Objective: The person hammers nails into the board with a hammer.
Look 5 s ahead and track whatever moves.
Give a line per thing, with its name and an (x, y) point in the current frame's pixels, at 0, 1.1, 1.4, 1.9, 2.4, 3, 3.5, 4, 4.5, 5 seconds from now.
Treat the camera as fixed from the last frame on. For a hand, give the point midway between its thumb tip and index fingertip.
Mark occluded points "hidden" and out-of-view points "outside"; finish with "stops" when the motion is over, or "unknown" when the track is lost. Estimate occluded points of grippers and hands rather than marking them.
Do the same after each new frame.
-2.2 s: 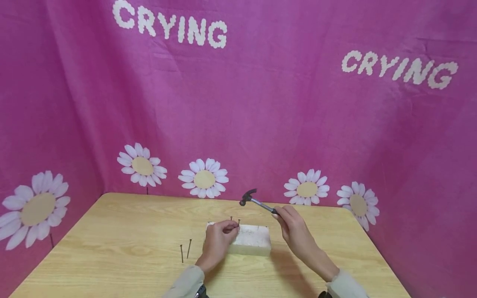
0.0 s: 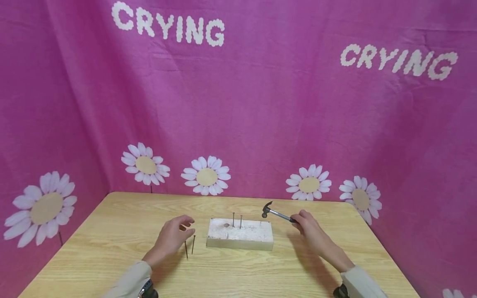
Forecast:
small claw hammer: (283, 216) (289, 221) (288, 219) (283, 216) (281, 213) (281, 212) (277, 213) (274, 213) stops
long dark nail: (186, 250) (181, 248) (191, 229) (221, 218) (247, 223) (251, 223) stops
left hand: (200, 223) (190, 238) (200, 220) (226, 207) (251, 214) (255, 218) stops
right hand: (291, 219) (298, 224) (296, 223) (292, 219) (290, 216) (290, 215) (286, 216) (284, 216) (283, 214) (283, 212)

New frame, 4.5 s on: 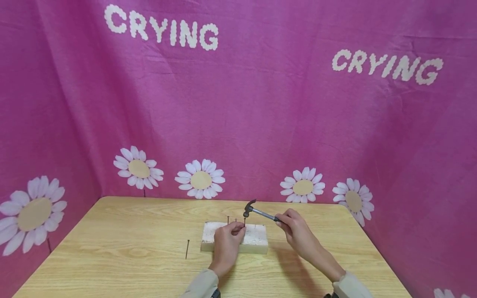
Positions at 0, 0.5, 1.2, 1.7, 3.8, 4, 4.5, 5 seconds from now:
small claw hammer: (267, 215) (266, 214) (267, 215) (269, 205) hidden (276, 198) (269, 205) (268, 212)

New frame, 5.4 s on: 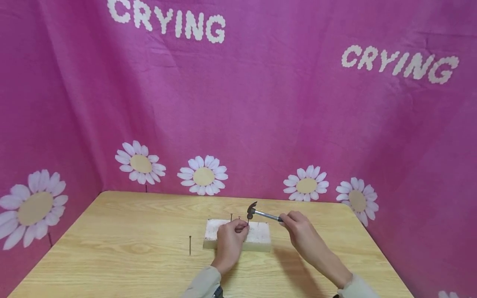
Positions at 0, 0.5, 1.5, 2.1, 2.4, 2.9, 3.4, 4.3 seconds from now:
small claw hammer: (271, 216) (274, 208) (272, 215) (280, 203) (276, 210) (283, 204) (270, 215) (282, 215)

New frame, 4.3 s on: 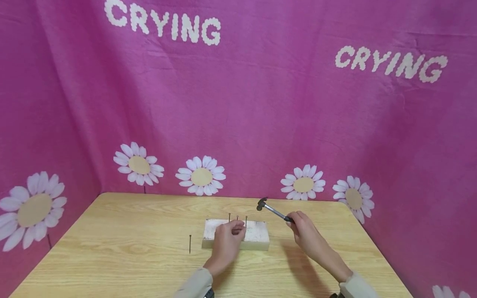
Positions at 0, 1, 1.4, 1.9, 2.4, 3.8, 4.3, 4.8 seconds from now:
long dark nail: (190, 244) (190, 244) (187, 245) (199, 231) (233, 239) (254, 224) stops
left hand: (248, 223) (196, 235) (190, 241) (204, 225) (239, 233) (259, 222) stops

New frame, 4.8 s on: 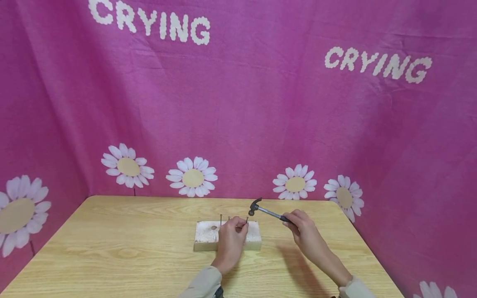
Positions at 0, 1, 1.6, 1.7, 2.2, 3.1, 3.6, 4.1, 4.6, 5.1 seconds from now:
small claw hammer: (274, 214) (272, 208) (272, 208) (276, 203) (268, 217) (272, 208) (277, 205) (277, 204) (277, 202) (267, 216)

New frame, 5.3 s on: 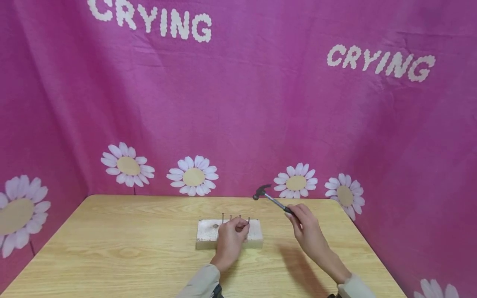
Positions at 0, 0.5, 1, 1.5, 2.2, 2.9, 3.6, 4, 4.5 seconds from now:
small claw hammer: (278, 203) (278, 203) (271, 214) (274, 211) (273, 215) (269, 217) (275, 212) (270, 216) (274, 213)

